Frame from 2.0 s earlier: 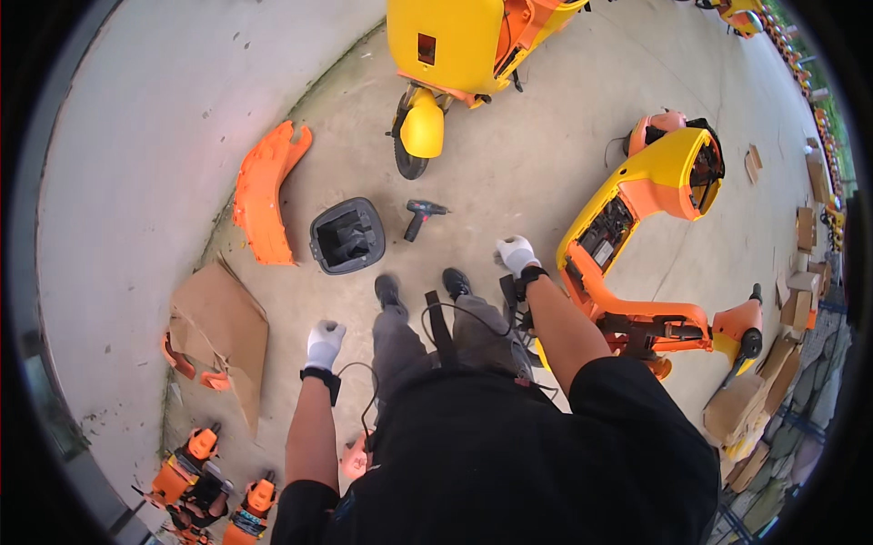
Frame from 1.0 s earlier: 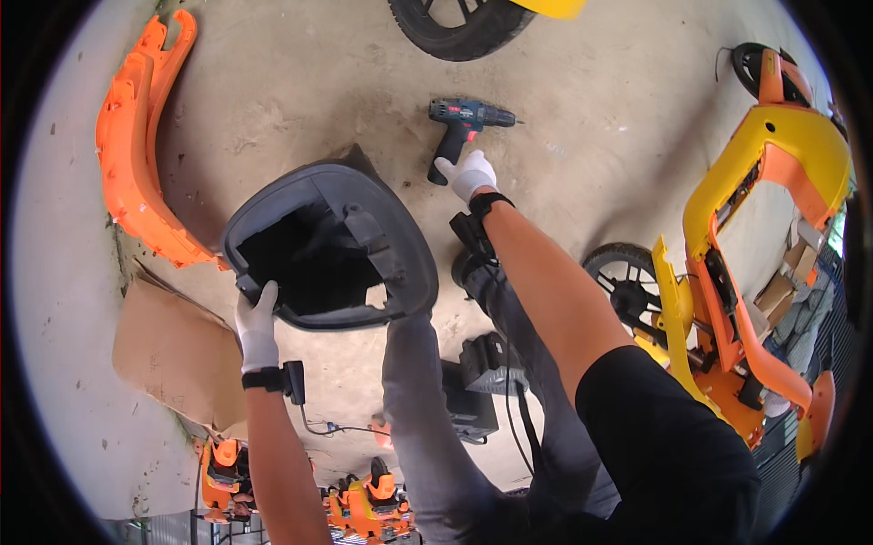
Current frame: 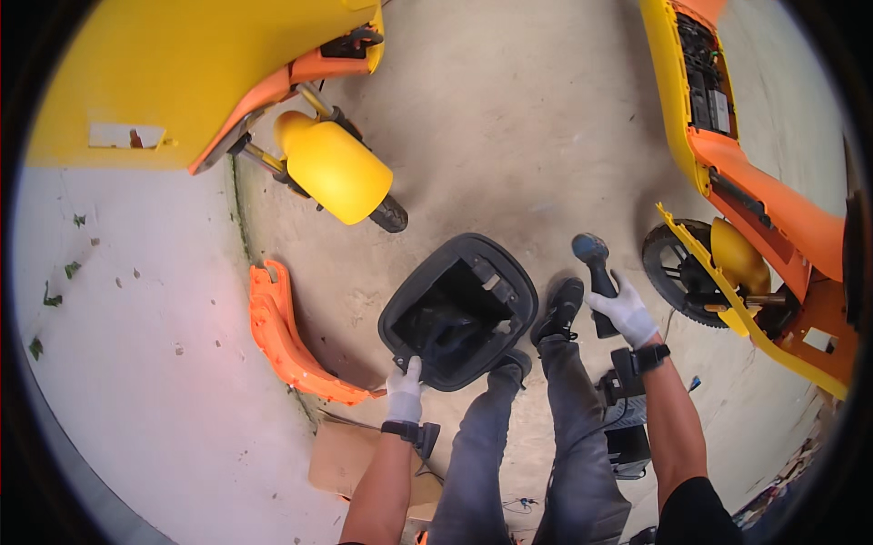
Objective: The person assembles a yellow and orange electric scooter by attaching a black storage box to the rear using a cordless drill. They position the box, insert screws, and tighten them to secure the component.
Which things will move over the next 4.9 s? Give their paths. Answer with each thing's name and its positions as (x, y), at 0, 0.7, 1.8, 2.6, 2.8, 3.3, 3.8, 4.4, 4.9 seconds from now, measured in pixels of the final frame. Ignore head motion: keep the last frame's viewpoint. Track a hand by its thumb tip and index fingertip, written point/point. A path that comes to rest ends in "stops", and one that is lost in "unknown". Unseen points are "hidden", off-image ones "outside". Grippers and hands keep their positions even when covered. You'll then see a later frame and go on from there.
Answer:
black plastic storage box: (458, 311) (604, 238) outside outside outside outside stops
blue cordless drill: (596, 272) (815, 332) hidden hidden hidden hidden hidden outside outside
left hand: (416, 357)/(413, 355) (555, 226)/(523, 221) outside outside outside outside outside outside unknown
right hand: (590, 296)/(609, 272) (738, 389)/(743, 370) unknown

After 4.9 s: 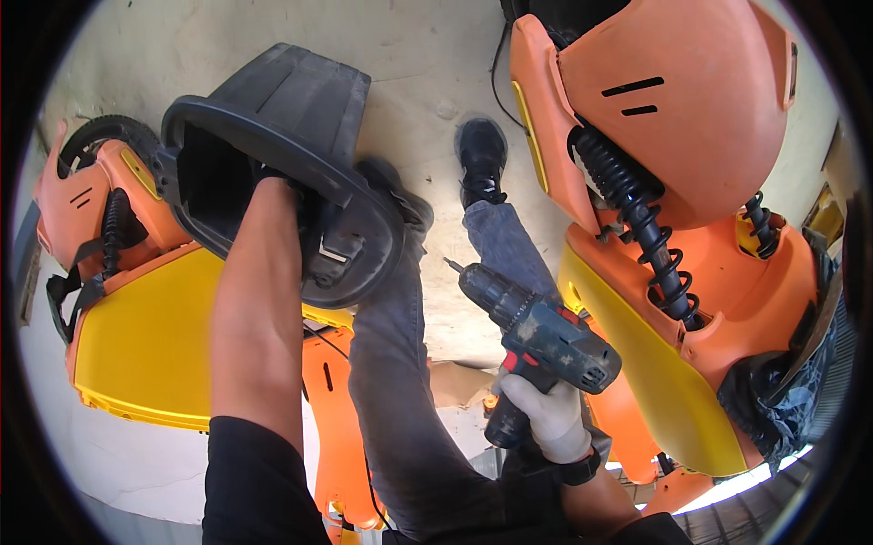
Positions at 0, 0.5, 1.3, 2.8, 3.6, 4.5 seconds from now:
blue cordless drill: (540, 343) (544, 343) (543, 343) (587, 392) (662, 465) (636, 438)
small dark screws: hidden hidden hidden (243, 266) (604, 507) hidden
right hand: (504, 383)/(510, 362) (507, 382)/(510, 366) (505, 383)/(508, 365) (556, 422)/(557, 405) (629, 500)/(645, 477) (637, 452)/(632, 435)

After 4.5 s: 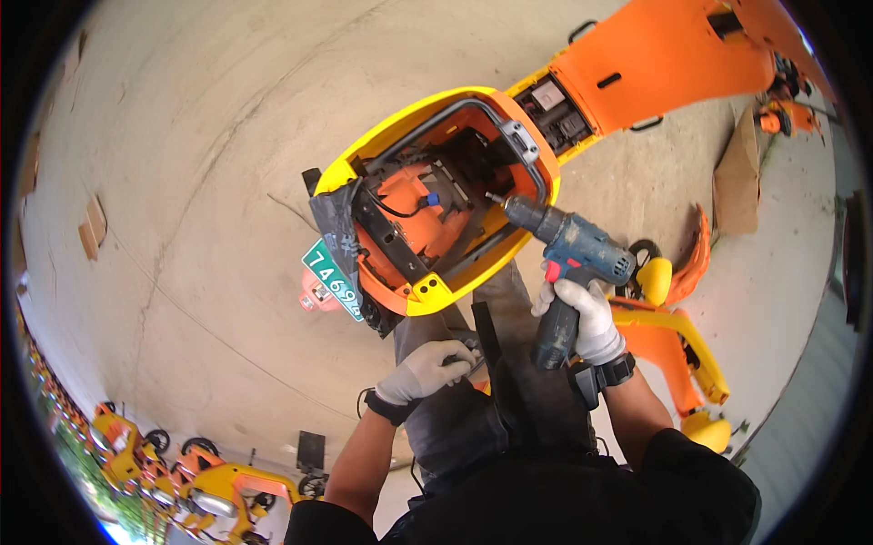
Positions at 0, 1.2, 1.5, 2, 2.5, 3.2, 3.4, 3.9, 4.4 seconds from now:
blue cordless drill: (573, 255) (564, 290) (560, 294) (582, 297) (587, 290) (582, 285) (585, 276) (556, 157) (545, 174)
left hand: (467, 364)/(471, 364) (493, 245)/(483, 253) (460, 238)/(450, 241) (464, 245)/(452, 244) (501, 236)/(500, 240) (536, 258)/(536, 258) (542, 263)/(542, 259) (508, 262)/(498, 259) (493, 267)/(480, 263)
right hand: (562, 280)/(550, 273) (548, 292)/(542, 296) (548, 303)/(542, 306) (573, 306)/(570, 302) (574, 297)/(574, 288) (565, 284)/(562, 279) (570, 270)/(566, 265) (562, 147)/(548, 140) (542, 181)/(529, 173)

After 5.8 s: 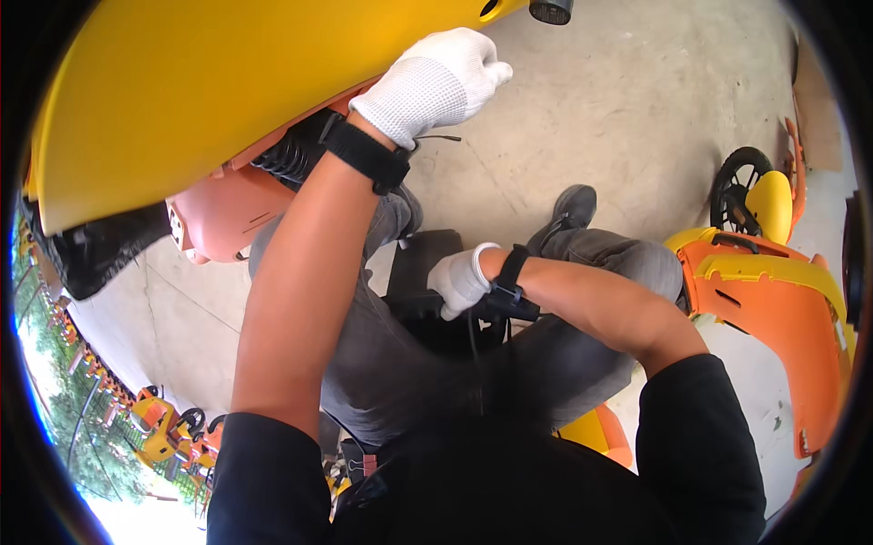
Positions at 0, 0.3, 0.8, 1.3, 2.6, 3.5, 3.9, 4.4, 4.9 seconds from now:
black plastic storage box: (434, 293) (450, 301) (459, 290) stops
left hand: (508, 70)/(477, 71) (514, 79)/(485, 88) (478, 101)/(454, 99) (362, 120)/(363, 125) (273, 144)/(264, 149) (266, 148)/(261, 156) (203, 173)/(248, 170) (192, 176)/(246, 160) (192, 172)/(265, 150)
right hand: (448, 315)/(452, 301) (489, 330)/(484, 321) (457, 256)/(456, 237) (508, 65)/(498, 68) (462, 41)/(452, 35) (486, 22)/(461, 35) (488, 24)/(462, 34) (484, 25)/(458, 37) (486, 23)/(461, 31)

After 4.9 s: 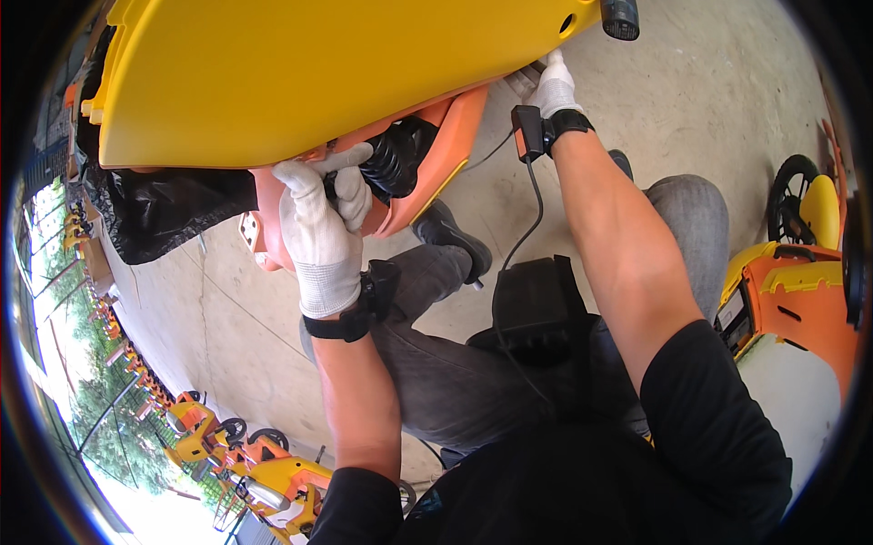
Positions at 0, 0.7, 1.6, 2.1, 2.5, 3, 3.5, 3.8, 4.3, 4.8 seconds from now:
left hand: (279, 160)/(355, 151) (285, 157)/(351, 151) (260, 153)/(366, 154) (321, 180)/(366, 194) (72, 181)/(82, 142) unknown
right hand: (554, 42)/(530, 50) (554, 46)/(524, 56) (551, 42)/(524, 58) (554, 44)/(528, 56) (551, 44)/(523, 56) (548, 44)/(521, 52) (522, 51)/(510, 49) (523, 52)/(509, 51) (525, 48)/(509, 50) (515, 48)/(503, 52)

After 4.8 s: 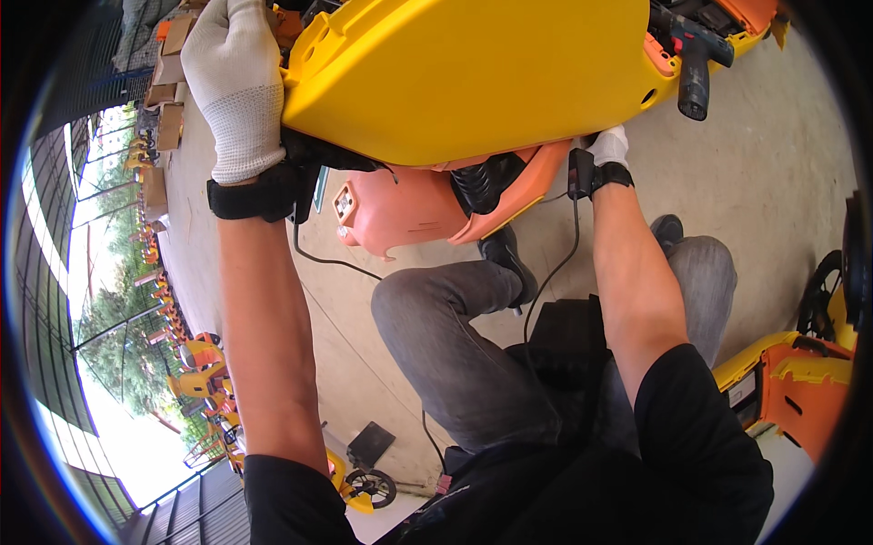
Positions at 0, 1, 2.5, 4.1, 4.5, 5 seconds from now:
small dark screws: hidden hidden (424, 158) hidden hidden (483, 193)
left hand: outside (171, 210)/(213, 187) (424, 159)/(427, 189) (458, 155)/(462, 165) (455, 155)/(458, 177) (467, 195)/(496, 170)
right hand: (607, 102)/(596, 103) (583, 109)/(584, 110) (585, 103)/(579, 110) (645, 97)/(624, 94) stops

